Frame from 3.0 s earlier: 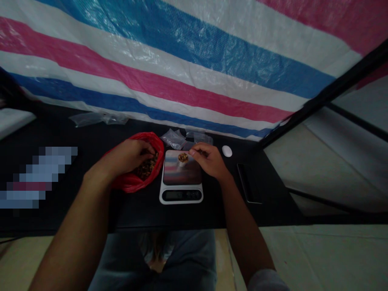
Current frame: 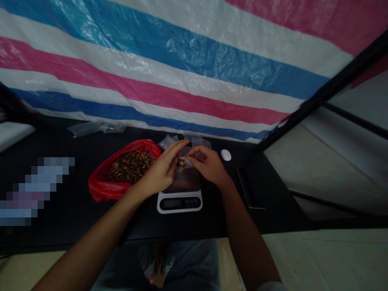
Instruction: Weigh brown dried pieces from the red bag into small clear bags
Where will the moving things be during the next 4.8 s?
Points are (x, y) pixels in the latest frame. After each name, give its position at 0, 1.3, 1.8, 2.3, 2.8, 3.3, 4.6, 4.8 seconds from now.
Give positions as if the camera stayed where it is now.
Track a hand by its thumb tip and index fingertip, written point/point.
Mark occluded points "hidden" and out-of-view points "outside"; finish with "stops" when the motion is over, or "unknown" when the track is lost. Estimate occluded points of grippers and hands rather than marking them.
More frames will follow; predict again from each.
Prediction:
left hand: (179, 161)/(191, 142) (179, 158)/(181, 153) (178, 160)/(180, 154) (172, 159)/(176, 152) (175, 156)/(179, 147) stops

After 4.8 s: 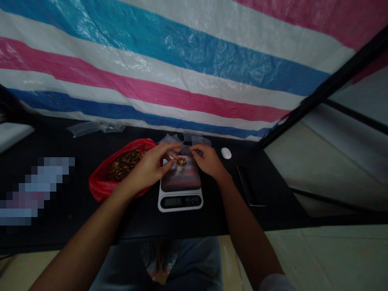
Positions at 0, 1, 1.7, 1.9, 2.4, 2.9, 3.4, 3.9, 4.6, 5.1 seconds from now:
small clear plastic bag: (170, 140) (170, 140) (170, 140) (170, 140) (170, 140) (174, 145) (178, 139) (166, 160) (170, 163) (169, 163)
left hand: (175, 160)/(182, 146) (176, 158)/(181, 147) (172, 154)/(177, 145) (173, 154)/(177, 145) (172, 154)/(178, 146) (168, 150)/(182, 148) (177, 144)/(186, 138) (171, 168)/(175, 153) (177, 170)/(180, 147) (178, 170)/(181, 146)
right hand: (193, 152)/(186, 151) (191, 154)/(185, 157) (183, 158)/(183, 155) (182, 158)/(182, 156) (183, 156)/(183, 155) (194, 142)/(194, 144) (193, 147)/(193, 147) (186, 171)/(182, 158) (184, 167)/(181, 158) (182, 165)/(180, 150)

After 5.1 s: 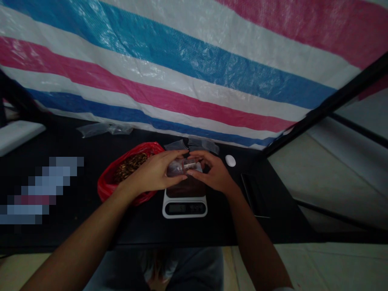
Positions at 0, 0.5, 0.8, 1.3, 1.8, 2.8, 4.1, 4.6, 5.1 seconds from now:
small clear plastic cup: (193, 167) (190, 165) (190, 162) (196, 160) (185, 173) stops
small clear plastic bag: (176, 168) (175, 169) (175, 168) (175, 145) (192, 144) (185, 151) stops
left hand: (185, 176)/(188, 152) (187, 176)/(191, 153) (186, 174)/(188, 148) (181, 150)/(179, 133) (194, 144)/(193, 137) (150, 176)/(158, 167) (178, 164)/(185, 169) (182, 169)/(187, 176) (184, 170)/(191, 178)
right hand: (188, 172)/(187, 156) (188, 171)/(188, 154) (191, 170)/(192, 151) (193, 167)/(191, 150) (184, 183)/(182, 166) (194, 160)/(191, 159) (196, 158)/(192, 159) (197, 157)/(195, 150) (198, 157)/(196, 148)

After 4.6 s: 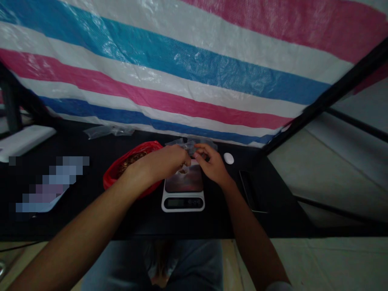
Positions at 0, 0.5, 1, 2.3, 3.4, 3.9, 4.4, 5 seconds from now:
left hand: (180, 166)/(184, 173) (181, 167)/(188, 174) (186, 168)/(194, 171) (157, 165)/(164, 165) (154, 168)/(159, 169) (165, 163)/(169, 164) (183, 169)/(187, 176) (186, 170)/(192, 177)
right hand: (194, 155)/(192, 148) (195, 154)/(193, 146) (195, 158)/(190, 157) (186, 166)/(183, 168) (189, 162)/(185, 165) (190, 161)/(186, 164) (193, 159)/(188, 159) (193, 159)/(187, 159)

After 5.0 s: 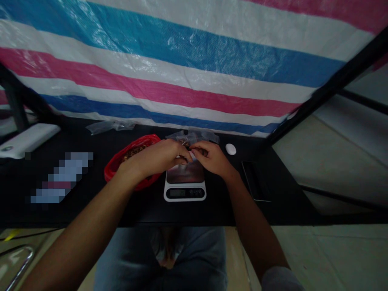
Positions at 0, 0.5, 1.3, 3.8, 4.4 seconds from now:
left hand: (186, 161)/(193, 168) (162, 162)/(154, 168) (154, 162)/(160, 162) (155, 169)/(158, 167) (149, 161)/(151, 155)

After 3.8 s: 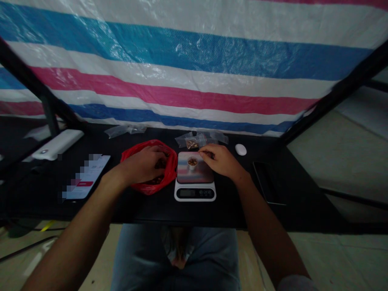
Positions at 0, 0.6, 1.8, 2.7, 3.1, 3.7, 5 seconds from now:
left hand: (165, 169)/(169, 167) (160, 162)/(161, 156) (151, 159)/(154, 156) (148, 155)/(151, 154) (148, 158)/(154, 157) (149, 158)/(156, 157) (191, 157)/(196, 161)

